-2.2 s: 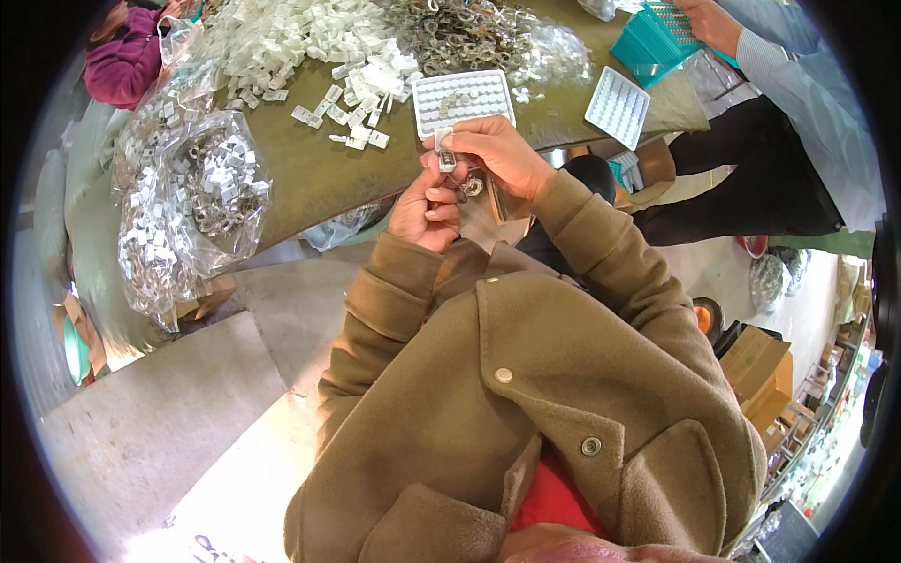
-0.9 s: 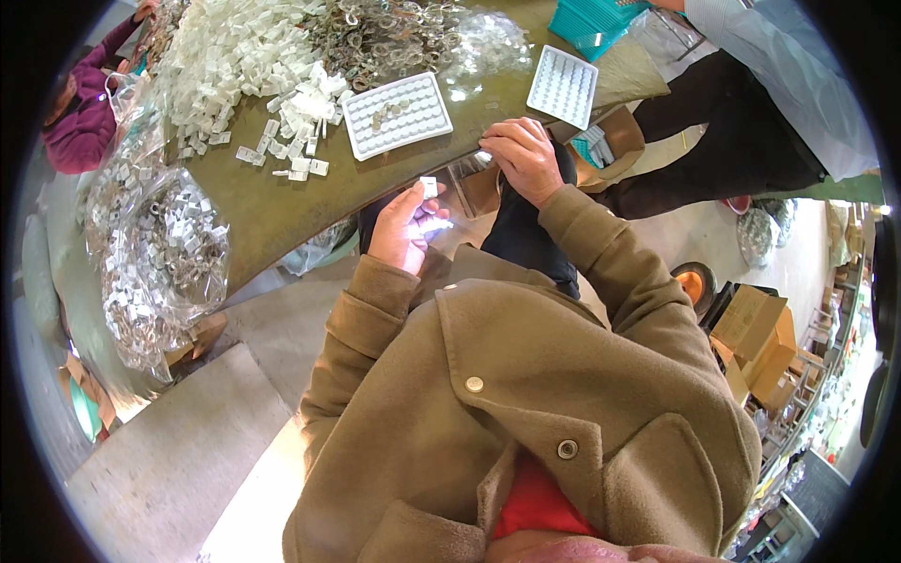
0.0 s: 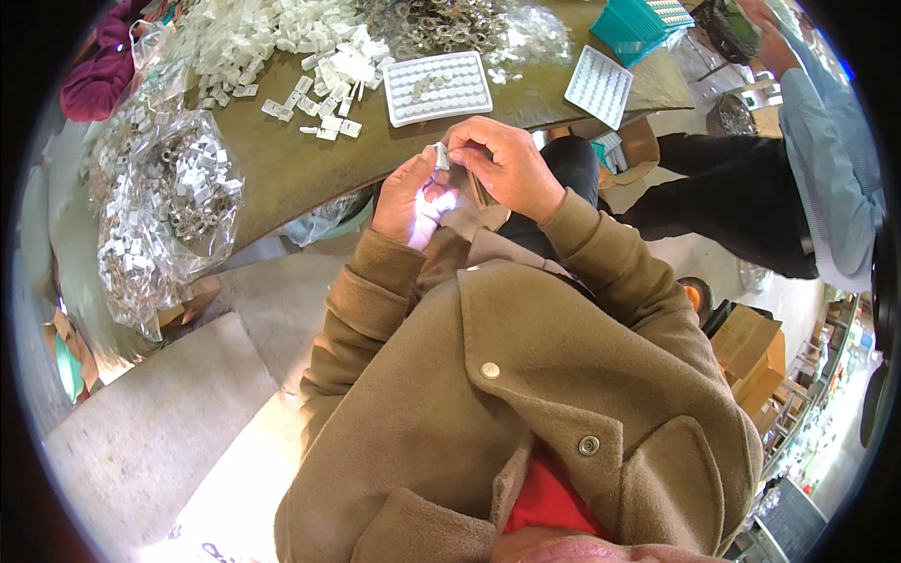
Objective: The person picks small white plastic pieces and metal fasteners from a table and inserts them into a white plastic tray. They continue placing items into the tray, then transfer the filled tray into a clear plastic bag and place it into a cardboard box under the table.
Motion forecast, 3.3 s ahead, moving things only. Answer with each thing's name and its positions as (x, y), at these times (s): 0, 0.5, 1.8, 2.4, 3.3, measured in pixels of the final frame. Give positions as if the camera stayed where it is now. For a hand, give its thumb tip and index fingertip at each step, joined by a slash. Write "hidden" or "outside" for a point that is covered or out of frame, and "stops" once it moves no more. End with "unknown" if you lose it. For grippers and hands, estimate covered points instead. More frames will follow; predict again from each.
metal keychain clasp: hidden hidden outside (413, 98) (428, 125)
left hand: (424, 149)/(439, 163) (413, 149)/(428, 161) (393, 108)/(405, 100) (393, 110)/(399, 110) (422, 149)/(421, 143)
right hand: (454, 152)/(457, 145) (451, 149)/(447, 146) outside (417, 85)/(404, 80) (433, 136)/(433, 129)

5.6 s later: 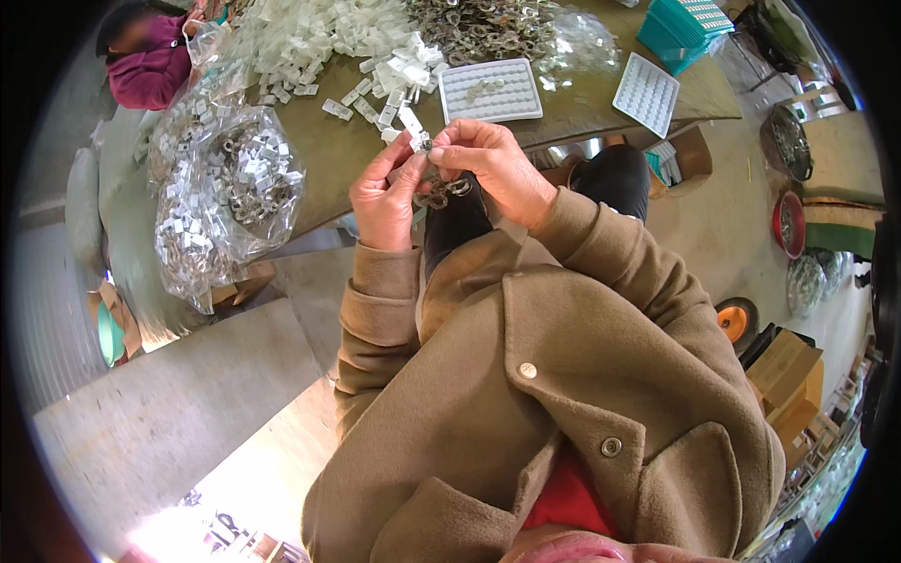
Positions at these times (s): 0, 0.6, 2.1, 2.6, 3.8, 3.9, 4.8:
metal keychain clasp: (448, 183) (451, 191) (453, 217) (503, 165) (488, 161) (486, 162) (465, 202)
white hinged plastic casing: (415, 131) (424, 132) (425, 151) (458, 148) (456, 134) (453, 135) (448, 133)
left hand: (417, 154)/(407, 129) (422, 150)/(418, 131) (405, 155)/(421, 144) (459, 160)/(467, 149) (456, 154)/(464, 143) (455, 153)/(462, 142) (452, 150)/(457, 138)
right hand: (435, 151)/(437, 152) (439, 154)/(439, 153) (456, 159)/(459, 147) (511, 87)/(507, 84) (474, 102)/(468, 97) (473, 103)/(470, 99) (470, 143)/(460, 135)

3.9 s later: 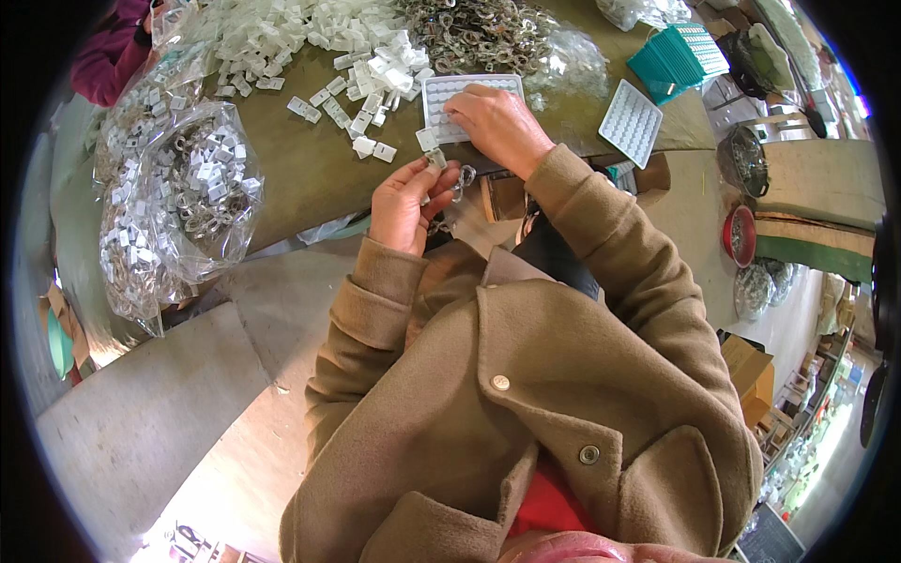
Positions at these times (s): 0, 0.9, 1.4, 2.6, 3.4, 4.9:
metal keychain clasp: (463, 180) (439, 222) (455, 176) (459, 225) (476, 202) (492, 226)
white hinged plastic casing: (431, 149) (429, 149) (428, 141) (448, 155) (463, 157) (490, 179)
left hand: (431, 169)/(438, 156) (430, 166)/(433, 152) (422, 154)/(430, 150) (453, 174)/(451, 157) (445, 167)/(457, 159) (490, 177)/(501, 178)
right hand: (455, 115)/(451, 110) (452, 162)/(442, 152) (456, 107)/(454, 103) (466, 168)/(460, 157) (464, 151)/(450, 167) (554, 163)/(564, 131)

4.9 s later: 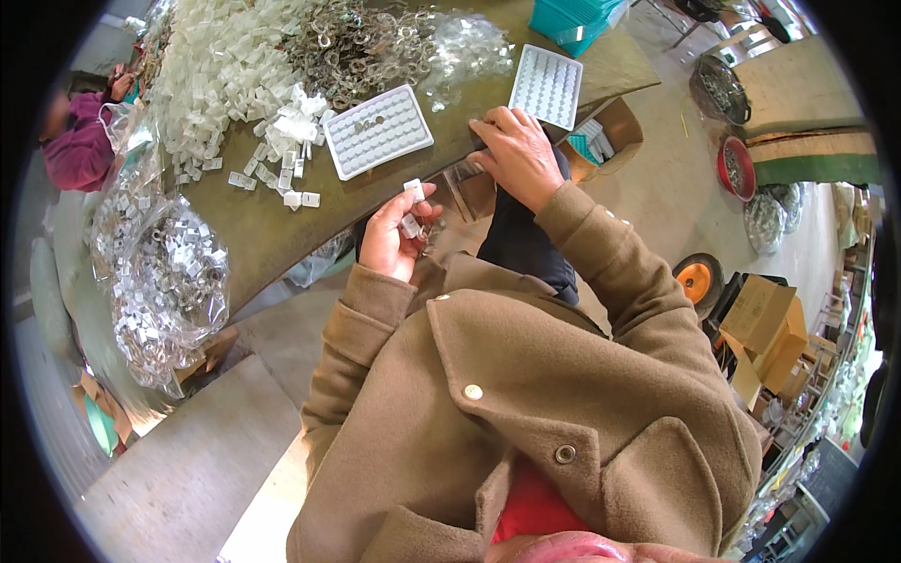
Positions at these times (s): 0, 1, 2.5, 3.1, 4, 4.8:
metal keychain clasp: (428, 236) (432, 243) (398, 262) hidden hidden hidden
white hinged plastic casing: (414, 193) (413, 191) (383, 223) hidden hidden hidden
metal keychain clasp: hidden hidden hidden hidden (337, 52) (341, 161)
left hand: (410, 191)/(427, 188) (396, 189)/(424, 187) (364, 200)/(383, 196) (194, 236)/(185, 222) (309, 176)/(313, 156) (326, 176)/(340, 173)
right hand: (477, 155)/(476, 121) (456, 155)/(446, 152) (393, 183)/(391, 177) (328, 82)/(319, 80) (339, 51)/(332, 45) (347, 150)/(330, 137)

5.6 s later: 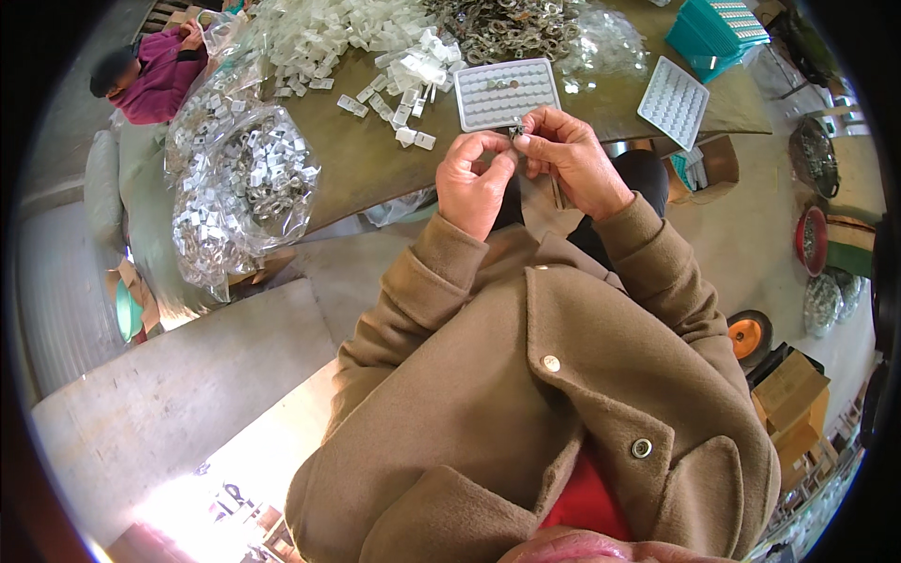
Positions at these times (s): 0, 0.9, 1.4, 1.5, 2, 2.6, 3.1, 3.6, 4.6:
metal keychain clasp: (515, 137) (493, 167) (488, 185) (490, 190) (514, 204) (502, 193) (508, 184) (501, 178) (523, 169)
white hinged plastic casing: hidden (409, 124) (433, 129) (454, 135) (479, 137) (498, 134) (472, 145) (469, 145) (485, 142)
left hand: (509, 154)/(508, 152) (410, 132)/(399, 120) (431, 145)/(429, 129) (453, 150)/(454, 133) (475, 162)/(471, 133) (491, 160)/(489, 128) (469, 149)/(475, 141) (448, 154)/(468, 139) (486, 156)/(491, 149)
right hand: (522, 136)/(523, 133) (489, 145)/(497, 145) (486, 145)/(491, 148) (487, 147)/(492, 152) (509, 153)/(506, 163) (504, 157)/(502, 158) (506, 167)/(502, 154) (501, 163)/(512, 156) (507, 75)/(507, 69)

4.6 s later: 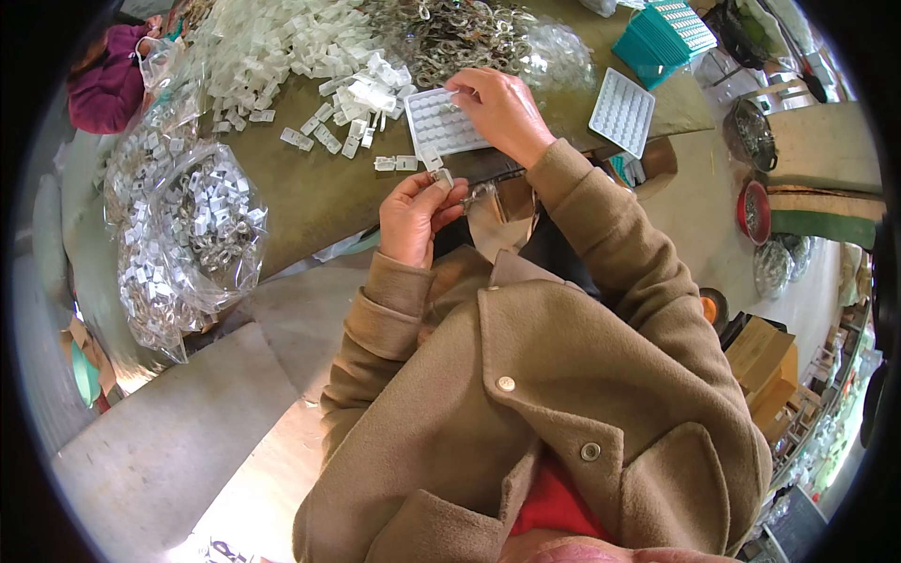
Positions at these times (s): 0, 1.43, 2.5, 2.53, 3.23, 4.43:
metal keychain clasp: (479, 193) (462, 190) (474, 189) (475, 190) hidden (475, 227)
white hinged plastic casing: (438, 169) (435, 159) (432, 158) (434, 159) (461, 176) (462, 194)
left hand: (441, 184)/(444, 175) (433, 177)/(433, 162) (430, 179)/(438, 167) (433, 179)/(440, 168) (460, 194)/(459, 177) (438, 189)/(456, 194)
right hand: (458, 97)/(457, 91) (452, 173)/(444, 168) (460, 135)/(456, 125) (459, 146)/(456, 135) (477, 186)/(476, 174) (468, 209)/(448, 183)

